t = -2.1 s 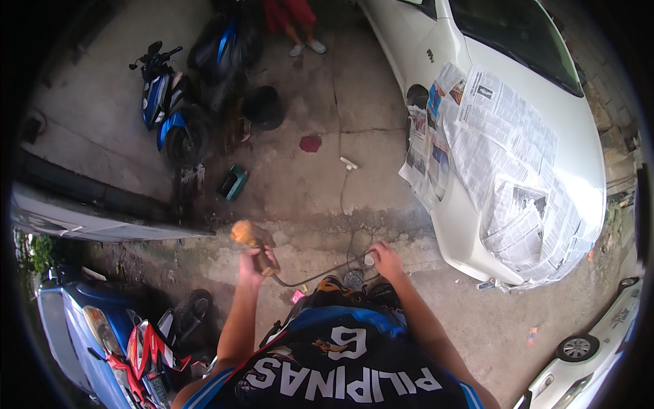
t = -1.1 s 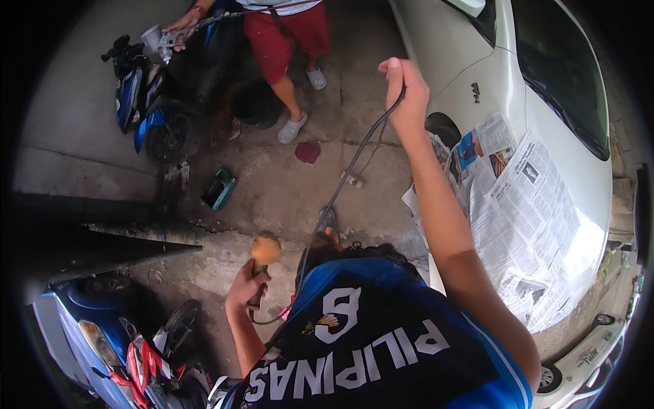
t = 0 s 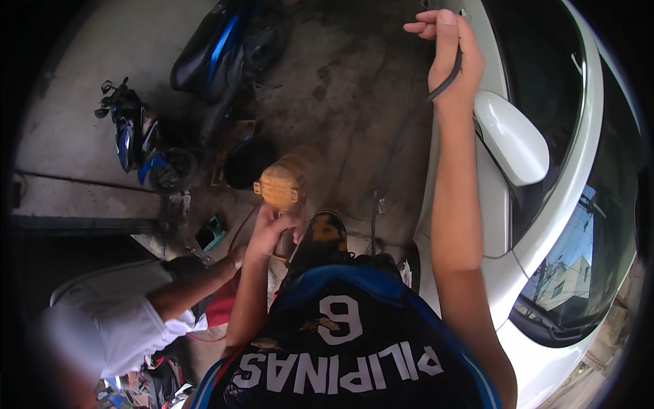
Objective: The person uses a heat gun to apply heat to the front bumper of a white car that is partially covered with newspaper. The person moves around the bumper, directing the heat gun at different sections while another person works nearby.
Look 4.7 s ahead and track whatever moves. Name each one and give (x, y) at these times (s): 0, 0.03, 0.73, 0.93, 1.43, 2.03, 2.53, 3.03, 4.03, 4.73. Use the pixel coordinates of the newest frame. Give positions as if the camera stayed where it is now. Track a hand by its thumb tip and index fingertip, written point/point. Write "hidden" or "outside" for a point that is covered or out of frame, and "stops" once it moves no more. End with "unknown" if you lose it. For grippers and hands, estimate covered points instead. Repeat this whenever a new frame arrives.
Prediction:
orange heat gun: (286, 182) (285, 173) (294, 30) (295, 17) outside outside outside outside outside outside
black power cord: (434, 95) (433, 89) (417, 21) (414, 11) outside outside outside outside outside outside
white extension socket: (381, 204) (381, 204) (380, 62) (378, 56) hidden hidden (381, 98) stops
left hand: (296, 223)/(300, 212) (298, 212)/(302, 200) (302, 42)/(302, 39) (301, 27)/(301, 26) outside outside outside outside outside outside
right hand: (441, 18)/(417, 24) (444, 13)/(421, 19) outside/(432, 0) outside outside outside outside outside outside outside

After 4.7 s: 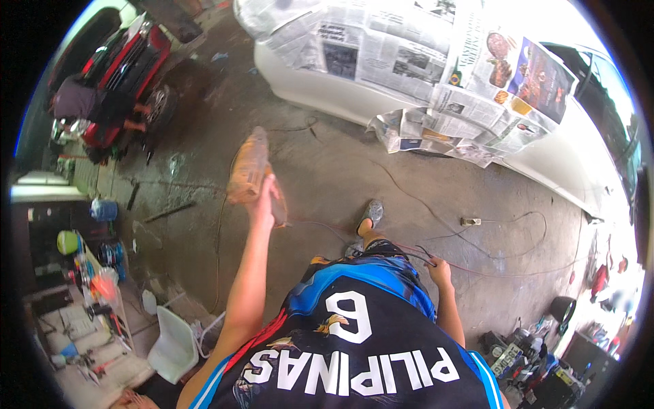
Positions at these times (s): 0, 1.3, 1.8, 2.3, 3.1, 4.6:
orange heat gun: (249, 171) (348, 150) (245, 140) (326, 171) (292, 142) (237, 135)
black power cord: (421, 256) (414, 250) (422, 254) (421, 242) (421, 252) (367, 219)
left hand: (272, 175)/(269, 180) (353, 169)/(348, 159) (258, 146)/(263, 148) (327, 186)/(321, 186) (301, 159)/(297, 163) (254, 144)/(252, 151)
right hand: (427, 263)/(429, 263) (416, 262)/(420, 267) (428, 264)/(432, 269) (446, 253)/(444, 248) (450, 252)/(443, 252) (376, 226)/(380, 232)

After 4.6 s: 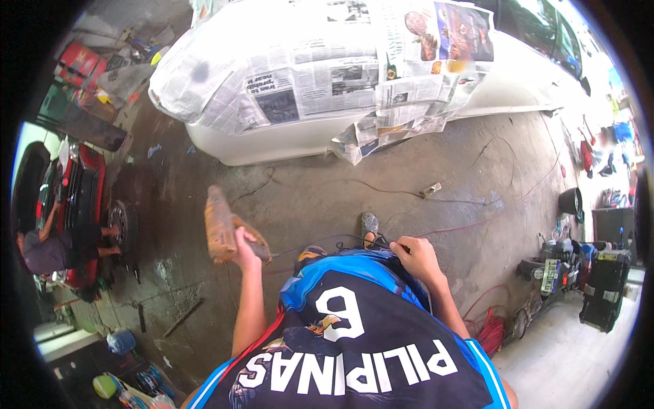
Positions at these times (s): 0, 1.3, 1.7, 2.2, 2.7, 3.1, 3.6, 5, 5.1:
orange heat gun: (221, 228) (232, 229) (289, 211) (193, 232) (278, 230) (216, 236) (244, 231) (341, 202) (336, 206)
black power cord: (383, 244) (410, 217) (405, 221) (398, 236) (395, 253) (386, 274) (363, 282) (426, 282) (426, 280)
left hand: (240, 228)/(243, 235) (242, 223)/(245, 226) (306, 221)/(302, 227) (210, 228)/(213, 231) (285, 240)/(276, 230) (232, 241)/(233, 246) (263, 242)/(262, 246) (337, 217)/(329, 206) (333, 220)/(324, 211)
right hand: (395, 246)/(400, 249) (434, 209)/(437, 213) (428, 225)/(425, 227) (411, 237)/(411, 242) (404, 263)/(404, 267) (395, 283)/(398, 286) (376, 288)/(383, 288) (434, 292)/(432, 290) (434, 289)/(432, 288)

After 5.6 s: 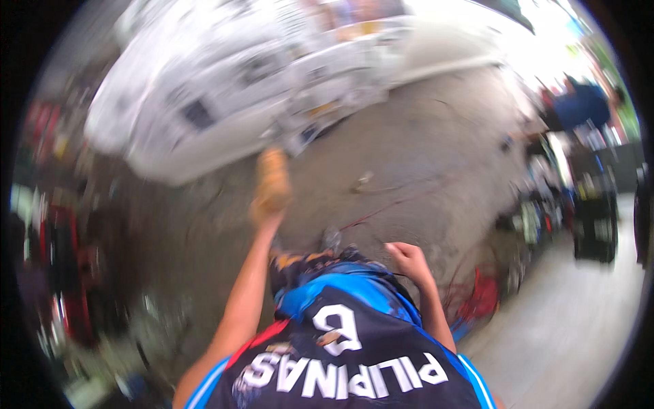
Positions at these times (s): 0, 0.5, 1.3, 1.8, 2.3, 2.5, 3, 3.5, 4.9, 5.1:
orange heat gun: (272, 182) (209, 245) (288, 179) (297, 174) (173, 224) (143, 237) (122, 231) (187, 242) (115, 246) (91, 219)
black power cord: (388, 270) (411, 269) (405, 266) (382, 229) (376, 241) (363, 254) (310, 290) (314, 308) (286, 273) (284, 275)
left hand: (283, 200)/(275, 198) (220, 235)/(224, 240) (303, 186)/(298, 190) (311, 186)/(304, 183) (194, 220)/(197, 230) (162, 236)/(163, 241) (136, 233)/(138, 238) (198, 250)/(198, 256) (124, 258)/(124, 258) (104, 223)/(104, 226)
right hand: (389, 247)/(389, 247) (407, 243)/(405, 247) (399, 241)/(397, 243) (397, 233)/(395, 236) (373, 217)/(382, 221) (355, 222)/(363, 227) (320, 252)/(321, 258) (313, 280)/(315, 285) (297, 284)/(302, 289) (293, 283)/(298, 286)

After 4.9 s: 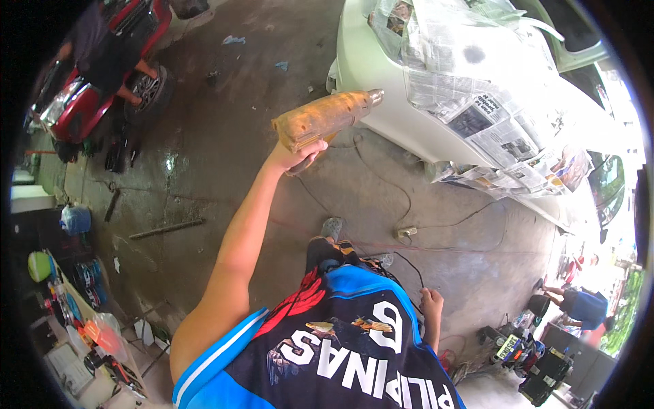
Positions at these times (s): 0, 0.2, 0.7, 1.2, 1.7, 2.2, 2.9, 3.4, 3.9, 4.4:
orange heat gun: (322, 119) (308, 54) (307, 127) (402, 197) (470, 213) (449, 205) (448, 201) (476, 239) (367, 186) (450, 231)
black power cord: (418, 276) (414, 276) (417, 285) (428, 290) (451, 308) (448, 304) (474, 284) (475, 296) (473, 296) (481, 289)
left hand: (323, 142)/(318, 141) (321, 77)/(316, 79) (315, 144)/(309, 141) (402, 210)/(396, 208) (467, 232)/(464, 224) (446, 217)/(442, 206) (449, 222)/(442, 210) (471, 254)/(470, 245) (383, 200)/(375, 200) (444, 243)/(443, 235)
right hand: (424, 290)/(420, 295) (420, 287)/(417, 290) (419, 300)/(414, 303) (434, 306)/(429, 308) (460, 312)/(455, 313) (455, 314)/(450, 316) (482, 289)/(477, 289) (489, 281)/(485, 285) (491, 277)/(485, 281) (498, 275)/(493, 280)

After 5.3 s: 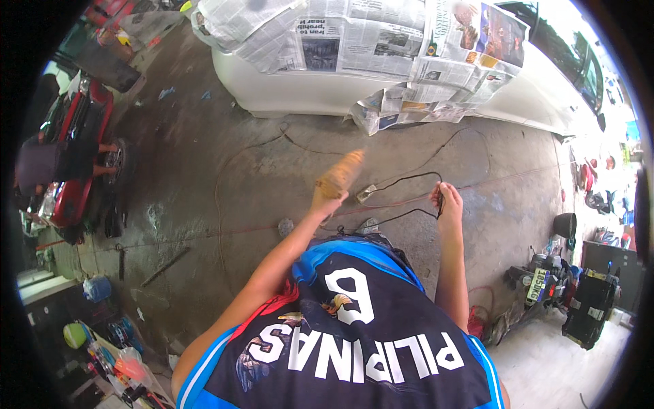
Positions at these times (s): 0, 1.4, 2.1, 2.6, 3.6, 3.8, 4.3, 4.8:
orange heat gun: (340, 175) (260, 169) (259, 183) (169, 173) (155, 122) (135, 86) (129, 122) (129, 85)
black power cord: (423, 212) (413, 248) (350, 223) (296, 213) (205, 204) (177, 202) (148, 220) (155, 239)
left hand: (343, 190)/(339, 192) (273, 167)/(274, 173) (266, 199)/(263, 201) (180, 190)/(180, 191) (143, 137)/(147, 130) (134, 102)/(133, 102) (121, 133)/(125, 126) (128, 101)/(129, 101)
right hand: (444, 185)/(438, 186) (429, 232)/(425, 232) (368, 213)/(366, 219) (305, 210)/(305, 219) (228, 199)/(220, 205) (193, 202)/(185, 207) (163, 221)/(156, 223) (169, 254)/(162, 253)

